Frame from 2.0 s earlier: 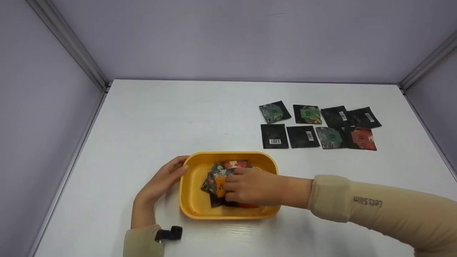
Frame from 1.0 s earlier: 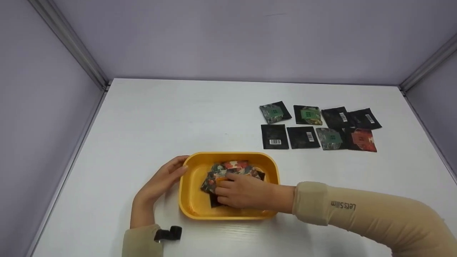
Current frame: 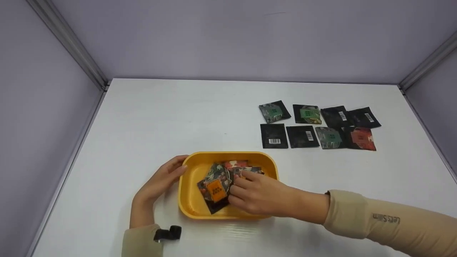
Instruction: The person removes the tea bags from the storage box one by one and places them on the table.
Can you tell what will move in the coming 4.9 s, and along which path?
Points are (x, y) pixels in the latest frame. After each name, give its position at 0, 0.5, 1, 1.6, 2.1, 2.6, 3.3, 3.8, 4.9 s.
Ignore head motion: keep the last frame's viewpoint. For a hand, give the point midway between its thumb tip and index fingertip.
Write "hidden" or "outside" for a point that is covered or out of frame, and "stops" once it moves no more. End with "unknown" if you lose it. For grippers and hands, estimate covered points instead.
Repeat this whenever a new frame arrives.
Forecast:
red and black tea bag: hidden hidden (267, 158) (325, 134) (357, 132) (379, 134) (389, 140) (386, 144) (388, 145)
right hand: (236, 195) (242, 176) (272, 153) (332, 131) (366, 123) (395, 123) (404, 137) (401, 138) (342, 134)

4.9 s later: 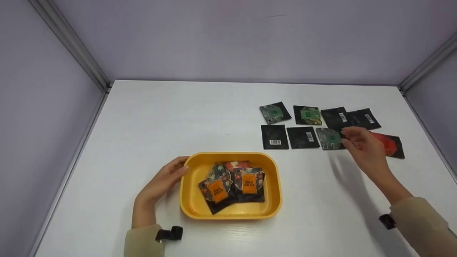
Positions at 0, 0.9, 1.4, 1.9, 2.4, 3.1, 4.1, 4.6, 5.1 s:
orange-label black tea bag: (217, 193) (217, 193) (217, 193) (217, 193) (217, 193) (215, 201) (216, 201) (220, 192) (245, 178)
right hand: (342, 135) (290, 161) (254, 191) (231, 191) (214, 200) (204, 192) (211, 191) (221, 187) (245, 170)

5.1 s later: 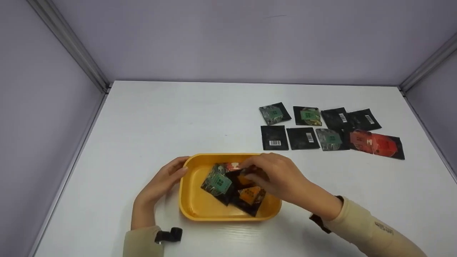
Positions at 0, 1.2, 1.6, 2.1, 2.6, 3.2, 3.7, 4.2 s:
orange-label black tea bag: (244, 179) (289, 153) (282, 157) stops
right hand: (244, 171) (290, 145) (281, 149) (280, 151) (281, 150) (278, 144) (261, 158) (243, 178)

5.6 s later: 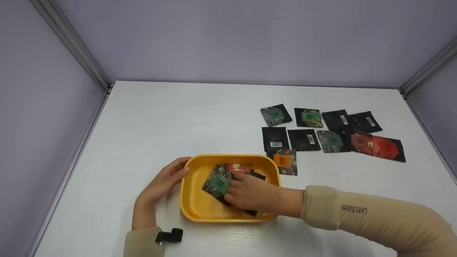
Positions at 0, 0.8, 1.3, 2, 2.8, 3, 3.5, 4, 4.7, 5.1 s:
orange-label black tea bag: (249, 208) (244, 195) (275, 181) (311, 165) stops
right hand: (236, 195) (247, 191) (274, 178) (310, 159) (308, 154) (307, 155) (309, 153) (300, 151) (256, 161) (233, 182)

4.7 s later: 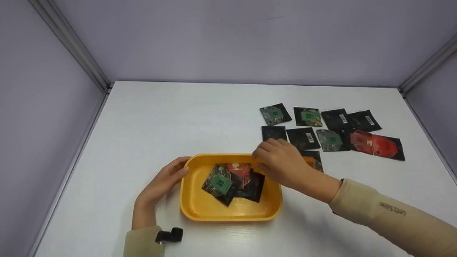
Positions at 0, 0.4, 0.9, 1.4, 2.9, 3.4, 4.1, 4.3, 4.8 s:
green-label black tea bag: (221, 184) (221, 184) (215, 182) (214, 181) (260, 179) (290, 167) (329, 156) stops
right hand: (255, 160) (233, 181) (218, 194) (216, 194) (260, 189) (291, 173) (329, 163) (333, 161) (333, 160)

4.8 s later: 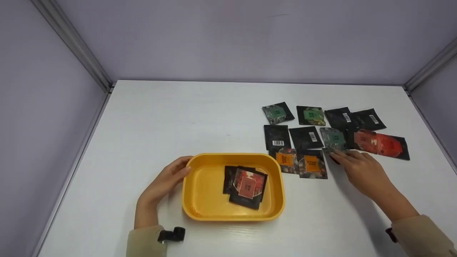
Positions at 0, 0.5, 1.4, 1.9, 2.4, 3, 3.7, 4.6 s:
right hand: (336, 159) (333, 167) (328, 168) (312, 174) (291, 182) (267, 191) (240, 193) (234, 191)

